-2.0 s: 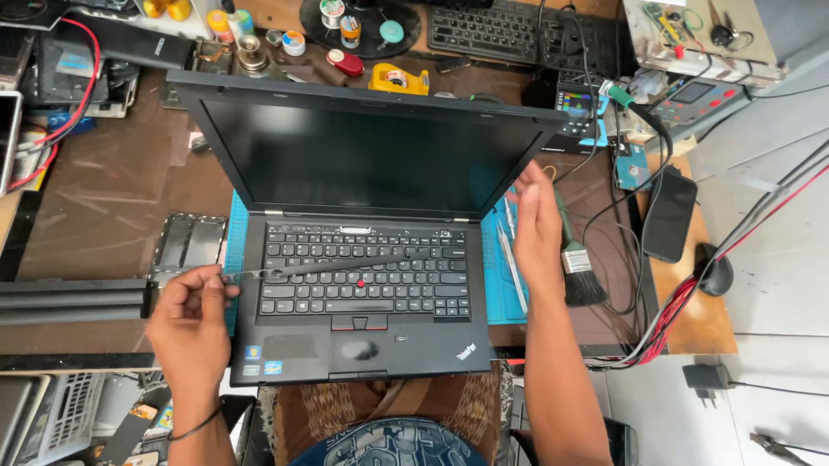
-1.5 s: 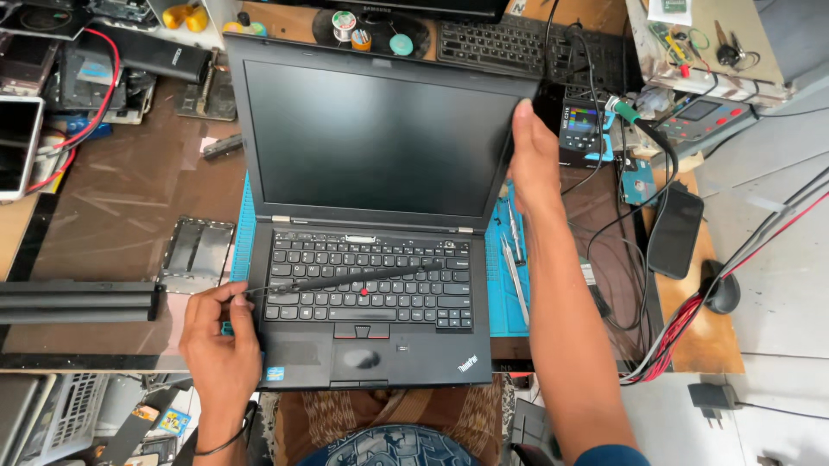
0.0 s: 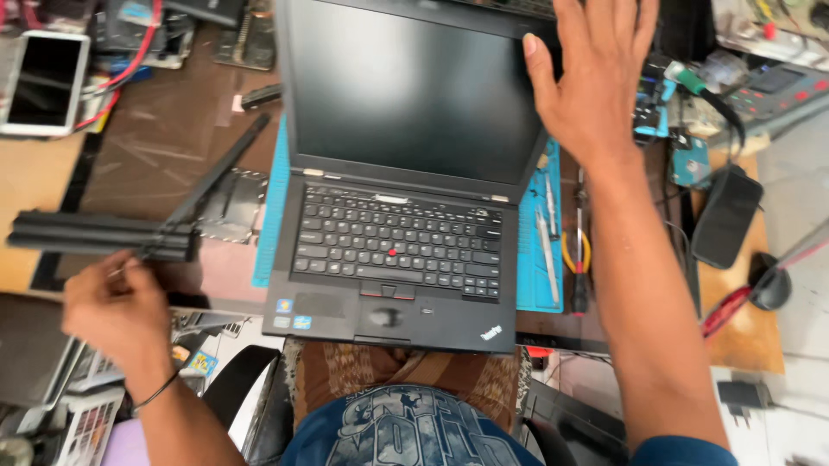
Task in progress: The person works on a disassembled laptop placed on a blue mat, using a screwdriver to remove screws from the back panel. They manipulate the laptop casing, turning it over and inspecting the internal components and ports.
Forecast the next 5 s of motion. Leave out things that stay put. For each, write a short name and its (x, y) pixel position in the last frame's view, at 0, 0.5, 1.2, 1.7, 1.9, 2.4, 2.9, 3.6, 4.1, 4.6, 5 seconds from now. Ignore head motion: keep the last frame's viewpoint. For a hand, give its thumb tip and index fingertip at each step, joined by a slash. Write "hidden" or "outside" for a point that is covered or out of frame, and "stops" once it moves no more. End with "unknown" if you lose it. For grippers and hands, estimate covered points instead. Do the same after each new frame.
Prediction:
black ThinkPad laptop: (399, 194) (406, 194) (396, 265) (393, 267) (399, 270) (398, 266) (402, 204) (417, 233) (436, 252) (446, 239) (455, 212)
left hand: (127, 271)/(126, 254) (339, 358)/(294, 267) (229, 285)/(246, 235) (300, 275)/(279, 221) (297, 255)/(265, 219) (283, 256)/(271, 217) (237, 205)/(249, 199) (224, 274)/(257, 213) (205, 319)/(246, 237) (200, 299)/(237, 207) (209, 258)/(235, 171)
right hand: (529, 33)/outside (500, 24)/(497, 4) (454, 342)/(435, 338) (424, 364)/(428, 336) (514, 299)/(526, 277) (508, 296)/(523, 282) (524, 233)/(557, 222) (544, 248)/(577, 203) (578, 308)/(586, 237) (583, 287)/(589, 219) (583, 253)/(589, 191)

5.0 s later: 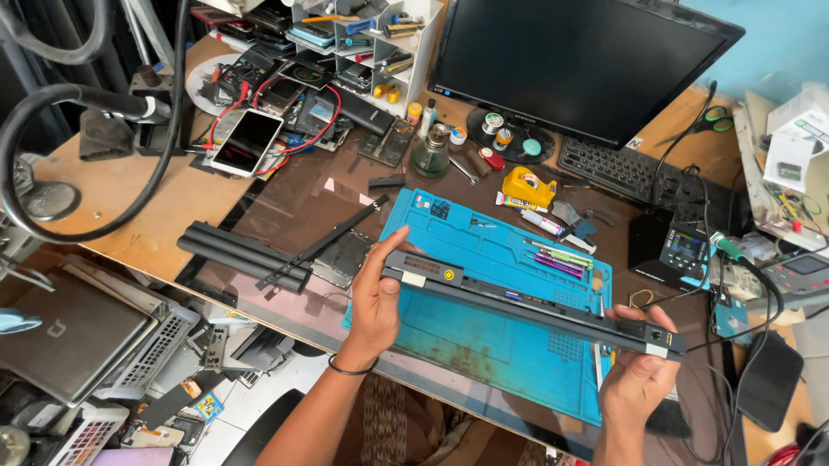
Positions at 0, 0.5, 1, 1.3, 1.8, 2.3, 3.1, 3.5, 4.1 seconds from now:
black ThinkPad laptop: (531, 306) (534, 293) (516, 333) (510, 332) (507, 333) (504, 341) (504, 342) (506, 351) (510, 343)
left hand: (388, 284)/(405, 231) (394, 272)/(406, 226) (372, 327)/(404, 284) (367, 330)/(395, 290) (363, 332)/(391, 290) (357, 351)/(389, 308) (360, 351)/(385, 306) (376, 361)/(383, 317) (369, 349)/(385, 305)
right hand: (652, 359)/(654, 313) (650, 345)/(652, 301) (668, 408)/(643, 349) (659, 413)/(639, 353) (669, 411)/(638, 359) (663, 429)/(633, 372) (668, 424)/(639, 368) (671, 432)/(638, 375) (672, 414)/(655, 359)

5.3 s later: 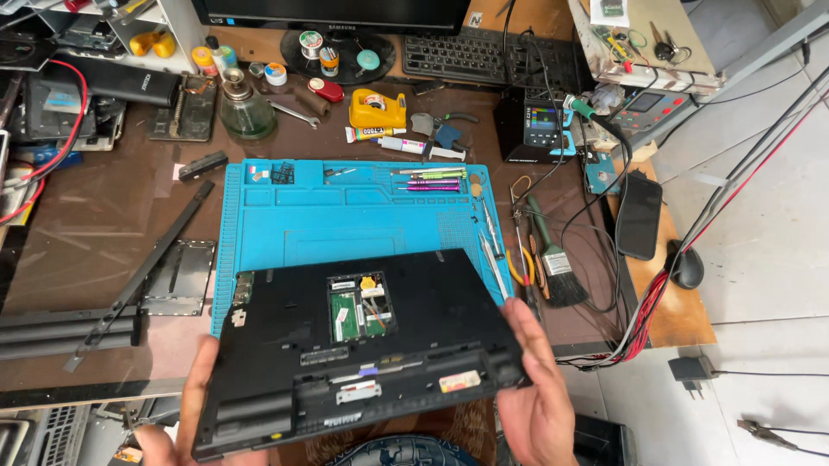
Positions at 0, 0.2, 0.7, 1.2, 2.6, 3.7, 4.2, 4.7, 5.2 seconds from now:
black ThinkPad laptop: (360, 349) (361, 350) (369, 253) (376, 239) (366, 231) (359, 291) stops
left hand: (145, 418)/(214, 339) (238, 404)/(224, 349) (269, 330)/(216, 249) (262, 282)/(211, 223) (200, 169)/(201, 148) (239, 270)/(222, 243) (265, 274)/(232, 255) (265, 270)/(238, 256) (267, 302)/(244, 264)
right hand: (531, 354)/(517, 305) (498, 364)/(495, 324) (481, 286)/(509, 242) (474, 270)/(502, 226) (497, 187)/(518, 161) (477, 239)/(483, 223) (453, 244)/(462, 228) (450, 247)/(463, 232) (506, 265)/(506, 254)

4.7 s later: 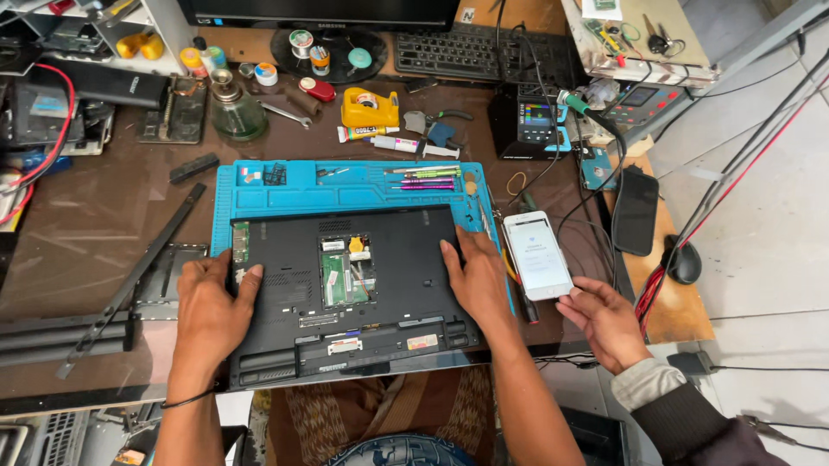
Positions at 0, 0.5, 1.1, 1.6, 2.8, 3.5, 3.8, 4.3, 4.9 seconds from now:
silver precision screwdriver: (484, 220) (484, 220) (485, 224) (432, 247) (320, 205) hidden hidden hidden hidden
left hand: (256, 269)/(229, 255) (257, 302)/(234, 264) (287, 320)/(267, 272) (318, 249)/(330, 216) (348, 238)/(352, 231) (349, 247)/(349, 243) (344, 246)/(346, 246) (349, 239)/(348, 244) (352, 243)/(351, 240)
right hand: (442, 243)/(457, 227) (499, 260)/(499, 249) (487, 242)/(500, 256) (462, 232)/(469, 226) (344, 212)/(345, 200) (331, 229)/(352, 226) (327, 230)/(341, 225) stops

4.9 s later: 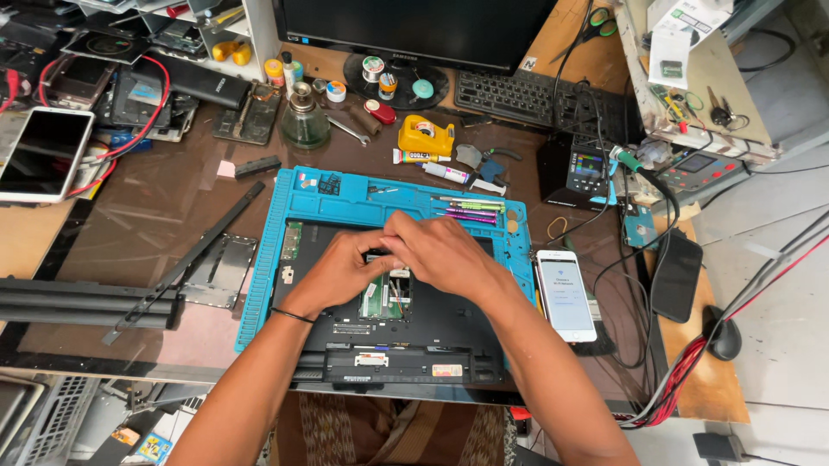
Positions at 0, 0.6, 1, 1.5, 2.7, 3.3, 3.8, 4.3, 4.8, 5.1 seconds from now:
silver precision screwdriver: hidden hidden hidden (402, 242) (407, 245) (432, 252) (477, 285) (508, 290) (448, 300) (466, 301)
left hand: (401, 265)/(400, 262) (398, 258)/(401, 254) (408, 264)/(407, 249) (399, 258)/(406, 242) (375, 273)/(383, 266) (386, 267)/(386, 265) (384, 264)/(393, 252) (380, 255)/(382, 259) (413, 290)/(418, 292) (397, 295)/(410, 287)
right hand: (388, 247)/(397, 241) (387, 251)/(390, 241) (390, 249)/(392, 238) (395, 249)/(392, 235) (399, 253)/(395, 228) (425, 256)/(426, 230) (475, 285)/(491, 260) (501, 287)/(499, 274) (428, 294)/(429, 297) (442, 295)/(444, 295)

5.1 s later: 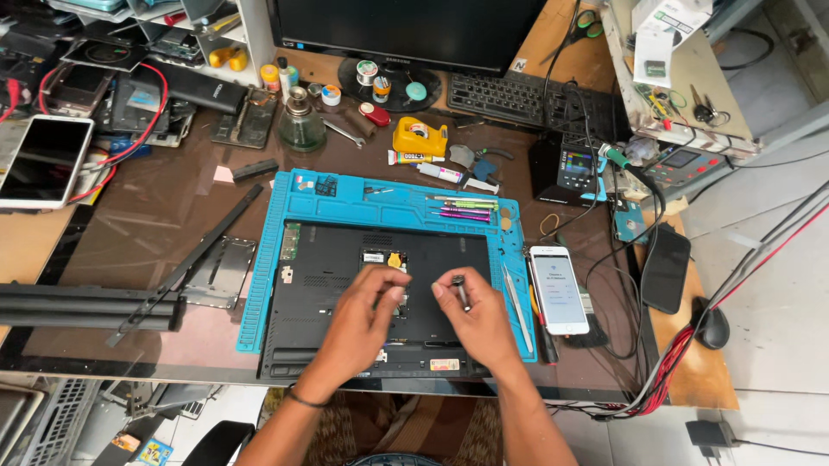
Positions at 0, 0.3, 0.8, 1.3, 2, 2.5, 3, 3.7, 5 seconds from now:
silver precision screwdriver: (461, 293) (514, 288) (414, 350) (423, 363) (533, 245) (568, 291) (595, 301) (583, 291) (531, 264)
white smartphone with lit screen: (560, 290) (560, 290) (560, 290) (560, 290) (560, 290) (562, 278) (567, 287) (574, 273) (586, 273)
left hand: (394, 287)/(407, 280) (310, 300)/(322, 296) (394, 337)/(398, 349) (402, 349)/(404, 366) (331, 318)/(338, 315) (326, 318)/(333, 318) (325, 319)/(331, 316) (324, 318)/(330, 315) (311, 315)/(321, 312)
right hand: (438, 288)/(440, 287) (493, 279)/(493, 286) (411, 345)/(403, 348) (410, 359)/(411, 358) (530, 250)/(537, 244) (534, 293)/(586, 276) (564, 300)/(603, 296) (557, 299)/(596, 286) (541, 274)/(549, 269)

